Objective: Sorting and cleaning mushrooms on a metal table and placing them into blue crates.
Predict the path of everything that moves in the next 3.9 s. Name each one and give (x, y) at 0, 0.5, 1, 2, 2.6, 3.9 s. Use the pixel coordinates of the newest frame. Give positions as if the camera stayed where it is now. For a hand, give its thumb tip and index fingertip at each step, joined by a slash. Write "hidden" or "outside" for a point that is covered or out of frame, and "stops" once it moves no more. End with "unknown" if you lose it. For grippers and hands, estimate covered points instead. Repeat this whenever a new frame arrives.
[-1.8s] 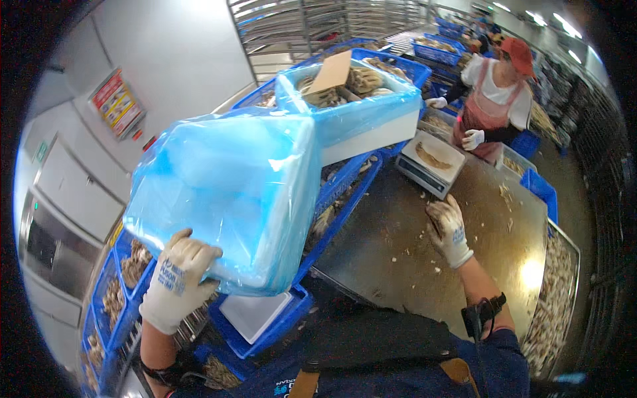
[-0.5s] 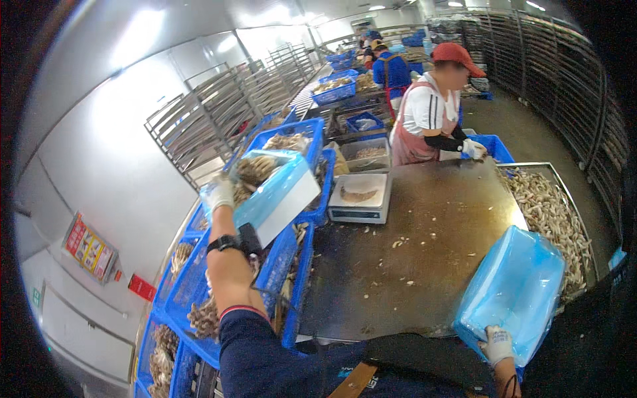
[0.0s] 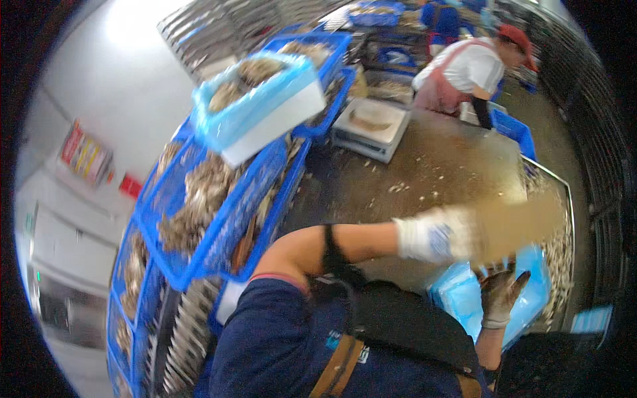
brown cardboard strip: (516, 225) (527, 259) (465, 226) (428, 246) (379, 192) (226, 216)
blue crate of mushrooms: (204, 204) (204, 204) (212, 206) (197, 206) (173, 221) (208, 202)
left hand: (458, 251)/(475, 248) (364, 237)/(365, 220) (219, 251)/(202, 230) (164, 229)/(160, 224) (184, 274)/(173, 261) (167, 251)/(158, 241)
right hand: (517, 271)/(506, 248) (515, 277)/(515, 266) (474, 245)/(470, 234) (417, 258)/(408, 258) (385, 204)/(386, 199) (228, 216)/(235, 192)

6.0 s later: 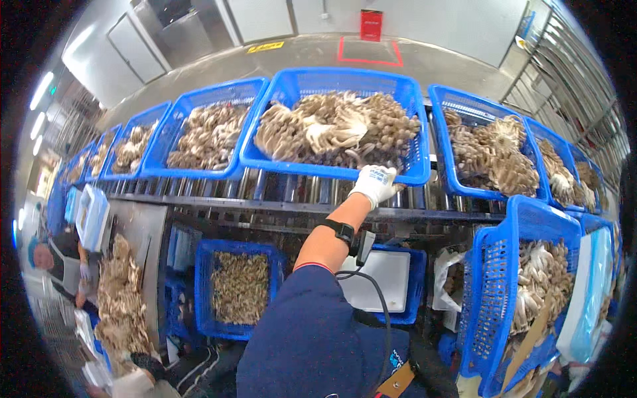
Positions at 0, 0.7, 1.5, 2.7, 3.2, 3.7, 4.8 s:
blue crate of mushrooms: (532, 294) (545, 267) (546, 271) (544, 271) (552, 266) stops
blue crate of mushrooms: (338, 127) (334, 134) (307, 125) stops
blue crate of mushrooms: (488, 147) (488, 147) (488, 147) (465, 164) (468, 188) (449, 202) (451, 245)
left hand: (402, 188)/(390, 180) (384, 184)/(372, 173) (478, 198)/(481, 181) (401, 202)/(408, 191) (457, 261)/(464, 241) (482, 280)/(495, 258) (352, 243)/(361, 243)
right hand: (537, 372)/(547, 365) (558, 313)/(562, 310) (560, 330)/(561, 326) (559, 331)/(560, 328) (538, 355)/(538, 357) (491, 276)/(484, 269) (489, 239)/(480, 235)

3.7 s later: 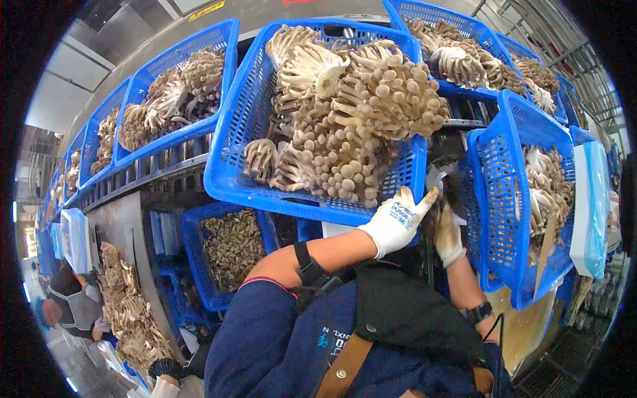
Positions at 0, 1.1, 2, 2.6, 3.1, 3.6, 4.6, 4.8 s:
blue crate of mushrooms: (323, 121) (357, 183) (501, 360) (501, 333) (499, 305) (502, 292) (519, 310) (519, 310)
left hand: (415, 220)/(432, 188) (217, 201)/(235, 197) (558, 315)/(560, 278) (538, 255)/(535, 246) (512, 241)/(511, 226) (511, 248)/(514, 235) (498, 279)/(506, 263) (497, 260)/(500, 247)
right hand: (443, 208)/(435, 199) (426, 161)/(412, 156) (507, 396)/(506, 397) (498, 367)/(504, 361) (493, 342)/(494, 337) (488, 342)/(489, 335) (504, 274)/(494, 263) (502, 264)/(493, 260)

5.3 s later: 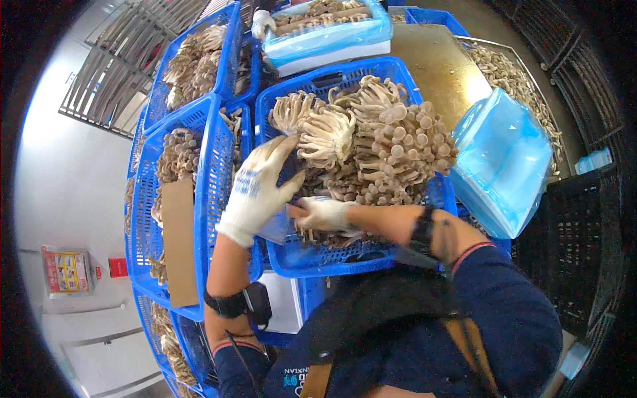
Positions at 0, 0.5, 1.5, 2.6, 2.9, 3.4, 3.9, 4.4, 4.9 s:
cleaver with wooden handle: (274, 221) (413, 215) (474, 148) (489, 171) (420, 176) (427, 159) (375, 124) (365, 118) (372, 117)
mushroom cluster with pale stems: (325, 137) (330, 125) (312, 158) (274, 216) (267, 236) (321, 161) (346, 152) (365, 164) (377, 162)
white mushroom root slice: hidden hidden hidden hidden hidden hidden (334, 148) (343, 150) (356, 148)
left hand: (302, 174)/(299, 136) (339, 150)/(350, 139) (314, 184)/(288, 151) (238, 226)/(256, 209) (239, 253)/(258, 229) (303, 170)/(296, 149) (344, 167)/(311, 132) (331, 155)/(316, 144) (329, 141)/(330, 135)
right hand: (297, 223)/(305, 213) (467, 246)/(460, 227) (486, 193)/(478, 174) (499, 206)/(492, 189) (444, 202)/(441, 189) (447, 190)/(444, 178) (404, 142)/(399, 123) (387, 117)/(370, 96) (396, 114)/(387, 91)

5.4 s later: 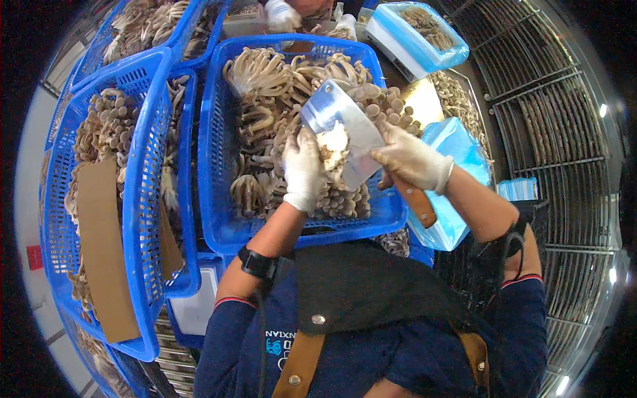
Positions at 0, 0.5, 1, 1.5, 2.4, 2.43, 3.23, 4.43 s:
cleaver with wooden handle: (353, 139) (354, 148) (360, 142) (349, 151) (322, 135) (324, 131) (459, 177) (494, 194)
mushroom cluster with pale stems: (336, 179) (332, 185) (329, 183) (326, 190) (318, 187) (319, 183) (333, 149) (391, 102)
white mushroom root slice: (331, 146) (323, 147) (324, 145) (329, 148) (313, 121) (317, 116) (463, 160) (496, 189)
left hand: (302, 128)/(298, 130) (300, 134)/(302, 130) (294, 125)/(320, 125) (299, 131)/(323, 129) (286, 131)/(301, 120) (290, 134)/(296, 120) (312, 174)/(328, 123) (393, 94)/(391, 91)
right hand: (375, 154)/(369, 138) (369, 166)/(362, 146) (378, 160)/(371, 139) (362, 175)/(362, 145) (350, 154)/(339, 138) (353, 151)/(341, 137) (469, 195)/(467, 180) (503, 215)/(499, 201)

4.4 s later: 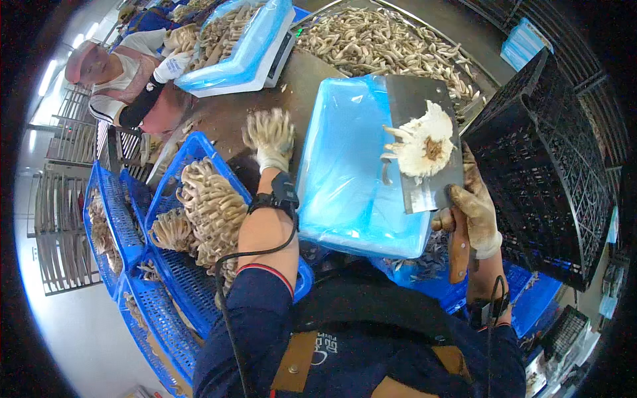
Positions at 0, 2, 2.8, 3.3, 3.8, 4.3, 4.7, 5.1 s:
cleaver with wooden handle: (426, 154) (273, 243) (271, 172) (182, 225) (154, 217) (161, 201) (167, 205) (171, 211)
mushroom cluster with pale stems: (269, 131) hidden (227, 164) (227, 164) hidden hidden hidden hidden
mushroom cluster with pale stems: (173, 231) (173, 231) (181, 219) (174, 210) (176, 222) (193, 205) stops
left hand: (260, 126)/(264, 117) (299, 343)/(297, 337) (198, 229)/(177, 235) (184, 219)/(158, 210) (185, 222)/(172, 232) (187, 219)/(178, 216) (178, 219)/(183, 212) (179, 217)/(186, 209)
right hand: (454, 188)/(453, 148) (293, 272)/(289, 226) (283, 194)/(290, 164) (184, 240)/(195, 206) (160, 212)/(155, 200) (159, 194)/(155, 183) (164, 203)/(162, 193) (180, 215)/(177, 199)

